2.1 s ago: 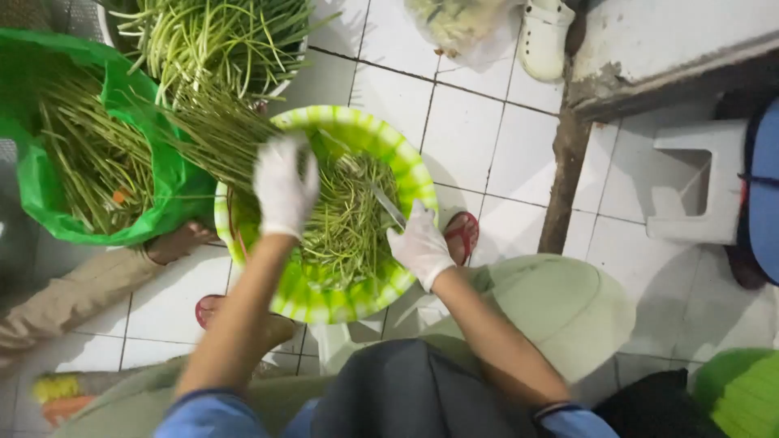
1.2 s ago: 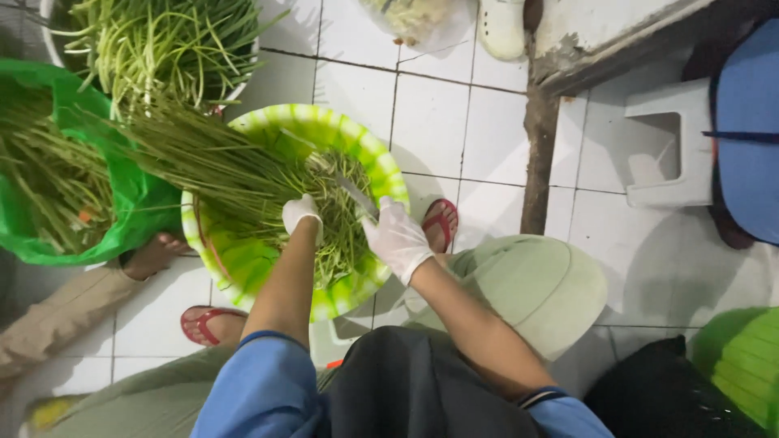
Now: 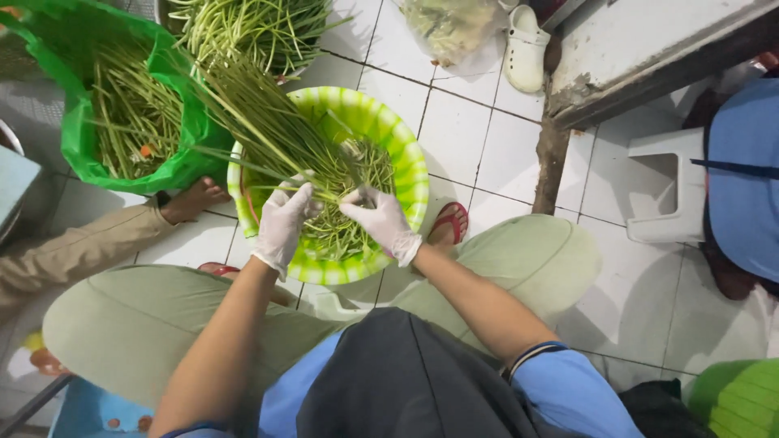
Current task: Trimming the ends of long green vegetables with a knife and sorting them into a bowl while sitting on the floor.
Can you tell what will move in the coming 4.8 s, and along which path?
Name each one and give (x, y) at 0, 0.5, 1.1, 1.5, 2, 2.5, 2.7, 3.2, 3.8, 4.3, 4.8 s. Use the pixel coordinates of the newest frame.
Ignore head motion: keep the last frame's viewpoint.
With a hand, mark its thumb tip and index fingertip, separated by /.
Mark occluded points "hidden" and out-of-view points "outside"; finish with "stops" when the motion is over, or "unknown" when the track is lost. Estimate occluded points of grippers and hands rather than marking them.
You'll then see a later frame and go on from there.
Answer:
pink-handled knife: (365, 195) (381, 175) (394, 175) (403, 175) (404, 135) (395, 161) (392, 155) (390, 166) (401, 170) (402, 165) (374, 170)
long green stalk: (262, 144) (262, 163) (239, 117) (347, 122) (328, 188) hidden hidden hidden hidden hidden hidden
long green stalk: hidden hidden hidden hidden hidden hidden hidden hidden hidden (296, 139) (273, 124)
left hand: (311, 186)/(310, 177) (315, 170)/(316, 169) (279, 164)/(298, 162) (324, 207)/(334, 210) (325, 228)/(319, 223) (229, 23)/(233, 40) (241, 20)/(205, 28) (335, 203)/(321, 211) (352, 193)/(344, 192) (324, 192)/(320, 192) (320, 168)/(310, 166)
right hand: (337, 209)/(343, 201) (350, 184)/(361, 180) (362, 220)/(387, 213) (407, 145)/(391, 179) (397, 140)/(402, 130) (396, 162)/(393, 158) (396, 156)/(394, 155) (383, 158)/(406, 175) (397, 161)/(414, 174) (391, 156)/(407, 170) (360, 172)/(359, 186)

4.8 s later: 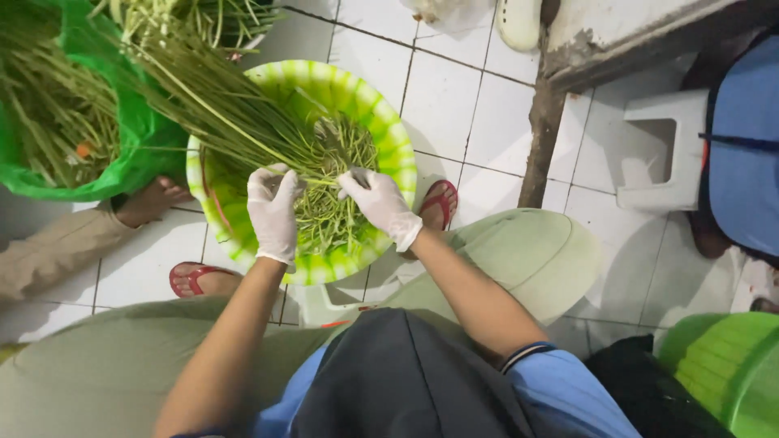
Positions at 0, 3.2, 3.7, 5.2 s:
long green stalk: (231, 128) hidden hidden (215, 163)

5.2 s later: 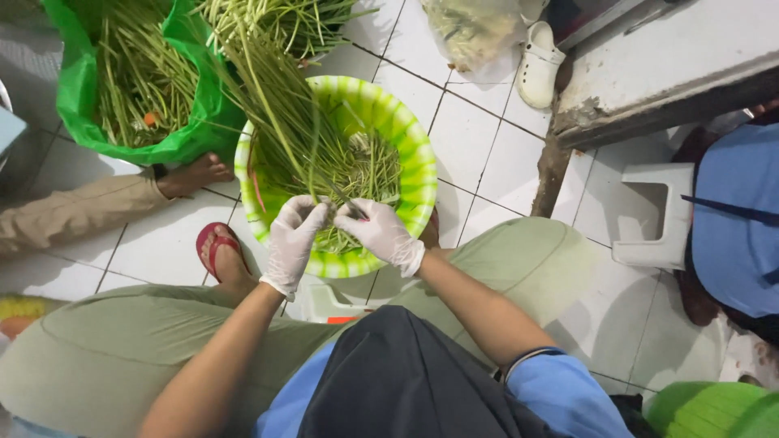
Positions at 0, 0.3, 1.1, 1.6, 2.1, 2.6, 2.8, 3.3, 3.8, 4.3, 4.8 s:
pink-handled knife: hidden (381, 172) (377, 201) (409, 199) (424, 186) (420, 181) (424, 167) (426, 160) (419, 176) (397, 194) (398, 184)
long green stalk: (315, 140) (308, 106) (341, 180) (319, 158) hidden hidden hidden hidden hidden hidden hidden
long green stalk: hidden hidden hidden hidden hidden hidden hidden (282, 94) (330, 157) (297, 148) (259, 155)
left hand: (326, 206)/(323, 200) (318, 206)/(316, 200) (336, 222)/(340, 225) (306, 198)/(308, 199) (263, 20)/(251, 3) (351, 185)/(347, 184) (341, 165)/(338, 162) (333, 161)/(341, 160) (350, 210)/(351, 168) (355, 193)/(354, 189) (342, 184)/(337, 186)
right hand: (334, 225)/(337, 220) (395, 156)/(358, 155) (373, 169)/(365, 166) (411, 166)/(396, 184) (415, 171)/(407, 173) (424, 163)/(416, 179) (432, 139)/(397, 165) (399, 164)/(404, 152) (399, 193)/(404, 190) (369, 212)/(376, 200) (365, 200)/(374, 189)

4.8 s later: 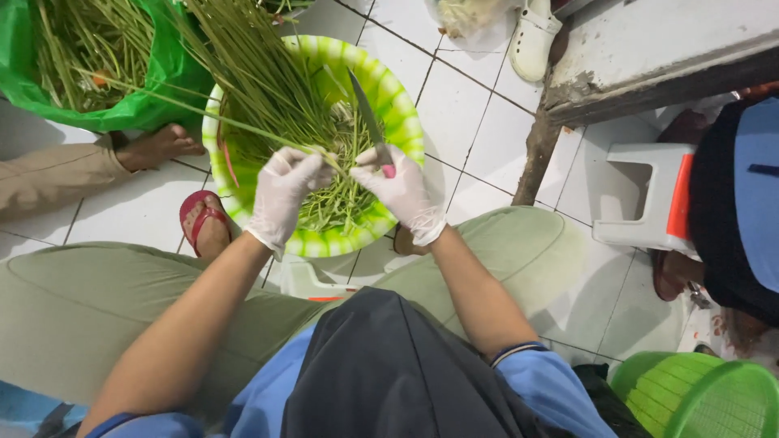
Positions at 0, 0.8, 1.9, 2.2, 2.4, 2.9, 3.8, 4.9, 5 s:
pink-handled knife: (383, 156) (413, 131) (384, 158) (385, 156) (396, 146) (417, 140) (399, 140) (387, 164) (393, 163)
long green stalk: (225, 119) (311, 103) (289, 109) (293, 106) (263, 49) hidden hidden hidden hidden
long green stalk: hidden hidden hidden hidden hidden hidden (276, 92) (179, 107) (203, 104)
left hand: (321, 155)/(316, 156) (322, 181)/(330, 172) (285, 170)/(297, 166) (287, 168)/(300, 167) (260, 108)/(273, 109) (302, 58)/(301, 58) (351, 152)/(338, 151) (283, 122)/(293, 126) (289, 127)/(295, 133)
right hand: (347, 173)/(357, 160) (421, 118)/(388, 119) (359, 159)/(367, 164) (363, 161)/(366, 151) (380, 153)/(383, 143) (399, 141)/(410, 131) (383, 158)/(382, 151) (375, 174)/(383, 175) (382, 182)/(384, 169)

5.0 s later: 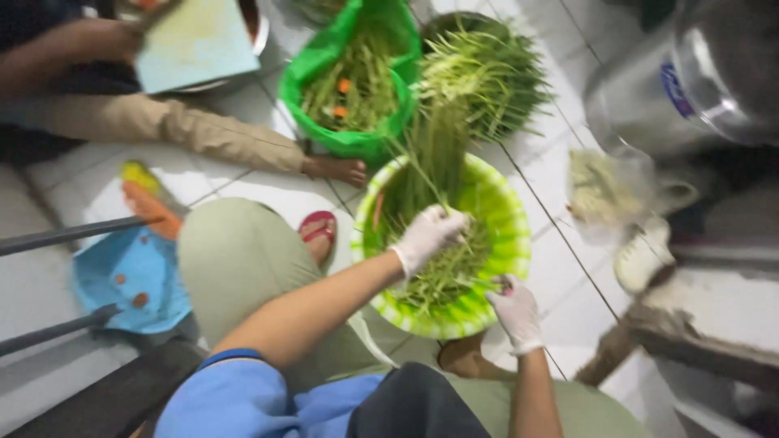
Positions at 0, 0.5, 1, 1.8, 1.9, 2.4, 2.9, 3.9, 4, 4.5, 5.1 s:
pink-handled knife: (505, 285) (511, 282) (497, 278) (486, 278) (497, 286) (537, 267) (521, 254) (511, 281) stops
long green stalk: (416, 170) (443, 202) (445, 212) (450, 189) (448, 191) (492, 205) (442, 246) hidden hidden hidden hidden
left hand: (464, 217)/(459, 222) (466, 255)/(471, 255) (473, 256)/(473, 251) (462, 238)/(470, 238) (464, 237)/(472, 237) (452, 265)/(460, 266) (423, 281)/(428, 277) (419, 248)/(416, 246) (421, 264)/(418, 246) (421, 269)/(426, 279) (421, 248)/(408, 237)
right hand: (488, 294)/(493, 285) (493, 291)/(493, 293) (467, 287)/(472, 287) (469, 279)/(478, 276) (476, 273)/(478, 277) (550, 266)/(538, 243) (530, 259)/(528, 244) (502, 271)/(495, 290) (501, 271)/(495, 286) (499, 274)/(497, 289) (505, 270)/(501, 283)

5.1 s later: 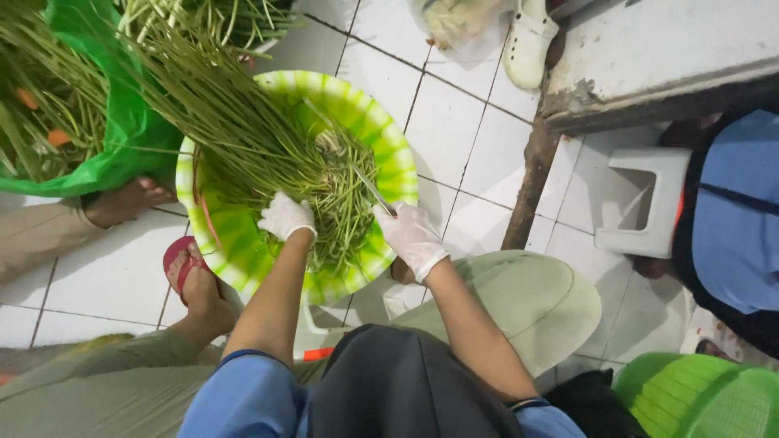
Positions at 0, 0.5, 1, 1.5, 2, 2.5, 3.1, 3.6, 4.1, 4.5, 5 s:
pink-handled knife: (385, 204) (390, 203) (382, 188) (367, 212) (363, 246) (425, 212) (423, 213) (411, 212) (390, 209) (358, 263) (351, 266)
long green stalk: hidden hidden (230, 137) (265, 204) (248, 202) hidden hidden hidden hidden hidden hidden
long green stalk: hidden hidden hidden hidden hidden hidden hidden (240, 124) (233, 135) (300, 235) (305, 187)
left hand: (305, 203)/(284, 202) (297, 196)/(288, 187) (291, 194)/(277, 178) (270, 246)/(227, 199) (320, 253)/(318, 229) (320, 243)/(320, 232) (315, 190)/(320, 186) (313, 183)/(315, 182) (242, 157)/(246, 141) (327, 298)/(345, 303) (331, 264)/(327, 244)
right hand: (369, 207)/(382, 213) (377, 205)/(388, 211) (362, 213)/(376, 189) (340, 237)/(343, 225) (335, 253)/(339, 252) (401, 225)/(403, 206) (406, 227)/(409, 214) (392, 219)/(395, 210) (365, 221)/(364, 214) (334, 265)/(337, 283) (324, 278)/(323, 247)

